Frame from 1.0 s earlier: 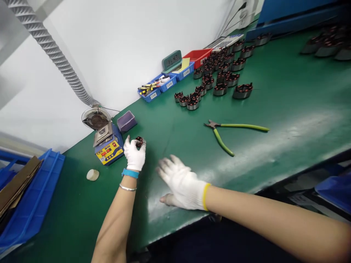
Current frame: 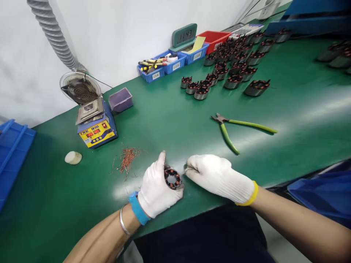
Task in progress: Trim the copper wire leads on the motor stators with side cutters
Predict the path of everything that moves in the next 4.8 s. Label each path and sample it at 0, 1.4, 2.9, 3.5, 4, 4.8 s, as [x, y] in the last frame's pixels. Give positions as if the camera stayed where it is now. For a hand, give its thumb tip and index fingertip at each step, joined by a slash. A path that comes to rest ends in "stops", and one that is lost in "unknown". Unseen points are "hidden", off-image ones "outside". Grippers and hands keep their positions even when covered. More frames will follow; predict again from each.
copper-wound motor stator: [172, 178] [169, 177] [173, 182] stops
left hand: [176, 182]/[162, 152] [174, 184]/[155, 147] [178, 186]/[180, 179] [180, 183]/[182, 183] [178, 184]/[180, 181] [180, 181]/[181, 184]
right hand: [188, 167]/[193, 173] [169, 167]/[170, 167] [189, 180]/[189, 185] [206, 184]/[206, 189] [185, 174]/[189, 180] [188, 183]/[192, 184]

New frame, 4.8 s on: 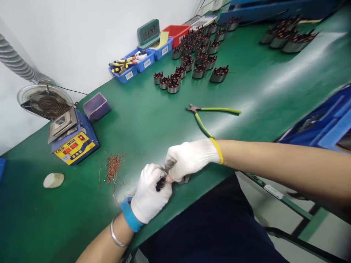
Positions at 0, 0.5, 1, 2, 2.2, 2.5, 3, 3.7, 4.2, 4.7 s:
green-handled side cutters: [206, 115] [206, 115] [206, 115] [206, 115] [206, 115] [206, 115] [206, 115] [204, 119] [197, 146] [185, 188]
copper-wound motor stator: [161, 183] [161, 182] [164, 187] [188, 206] [177, 206] [179, 214] [160, 177] [145, 176] stops
left hand: [166, 179]/[167, 182] [166, 180]/[166, 179] [149, 173]/[155, 164] [189, 250]/[191, 237] [172, 208]/[183, 201] [180, 238]/[178, 221] [167, 183]/[161, 162] [151, 176]/[152, 178] [151, 172]/[152, 177] [151, 170]/[152, 176]
right hand: [171, 180]/[176, 181] [168, 181]/[173, 186] [179, 186]/[183, 193] [192, 201]/[200, 204] [191, 208]/[204, 215] [188, 200]/[195, 201] [176, 173]/[173, 174] [203, 132]/[205, 110] unknown

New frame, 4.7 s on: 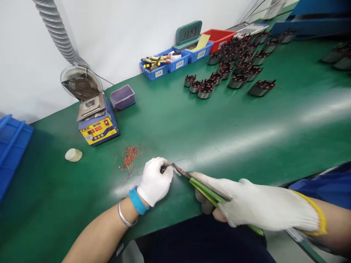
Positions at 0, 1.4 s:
copper-wound motor stator: [165, 168] [286, 104]
left hand: [169, 167]/[169, 173] [254, 146]/[222, 122]

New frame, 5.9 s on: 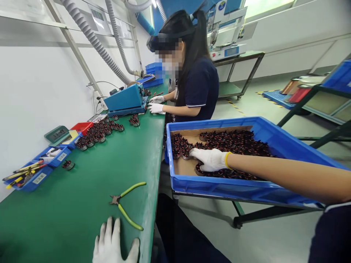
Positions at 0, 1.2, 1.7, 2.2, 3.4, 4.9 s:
bunch of copper-wound stators: [185, 150] [189, 154] [188, 154] [188, 153] [192, 159] [86, 210]
left hand: [127, 235]/[115, 219] [128, 238]/[117, 219] [130, 240]/[119, 220] [130, 241]/[119, 221] [131, 241]/[119, 222] [88, 256]/outside
right hand: [201, 167]/[189, 157] [200, 168]/[189, 159] [194, 163]/[189, 156] [197, 166]/[189, 156] [191, 160]/[189, 153] [103, 215]/[86, 220]

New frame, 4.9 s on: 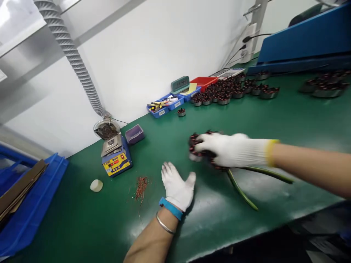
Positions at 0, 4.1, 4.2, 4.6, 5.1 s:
bunch of copper-wound stators: [202, 148] [173, 147] [170, 146] [160, 150] [160, 150]
bunch of copper-wound stators: hidden hidden [237, 166] [171, 159] [174, 159]
copper-wound motor stator: hidden hidden hidden [167, 173] [184, 203]
left hand: [191, 173]/[169, 163] [177, 153]/[162, 142] [173, 150]/[154, 142] [173, 173]/[153, 164] [189, 206]/[166, 174]

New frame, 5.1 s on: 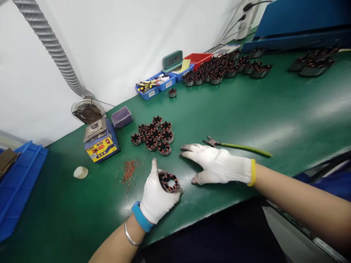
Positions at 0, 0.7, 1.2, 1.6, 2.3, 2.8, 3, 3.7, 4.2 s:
copper-wound motor stator: [170, 183] [177, 192] [174, 191] [174, 189] [173, 188] [174, 189] [174, 190] [174, 187] [177, 187]
left hand: [175, 185]/[153, 156] [181, 196]/[163, 163] [172, 206]/[163, 163] [182, 195]/[160, 162] [181, 200]/[153, 160] [180, 201]/[153, 159] [179, 201]/[157, 159] [180, 196]/[160, 157] [187, 198]/[162, 156]
right hand: [193, 181]/[179, 155] [192, 193]/[196, 197] [186, 186]/[191, 191] [185, 180]/[191, 187] [172, 182]/[171, 180] [171, 179]/[173, 179] [177, 174]/[180, 178] [189, 171]/[194, 177] [187, 193]/[183, 181]

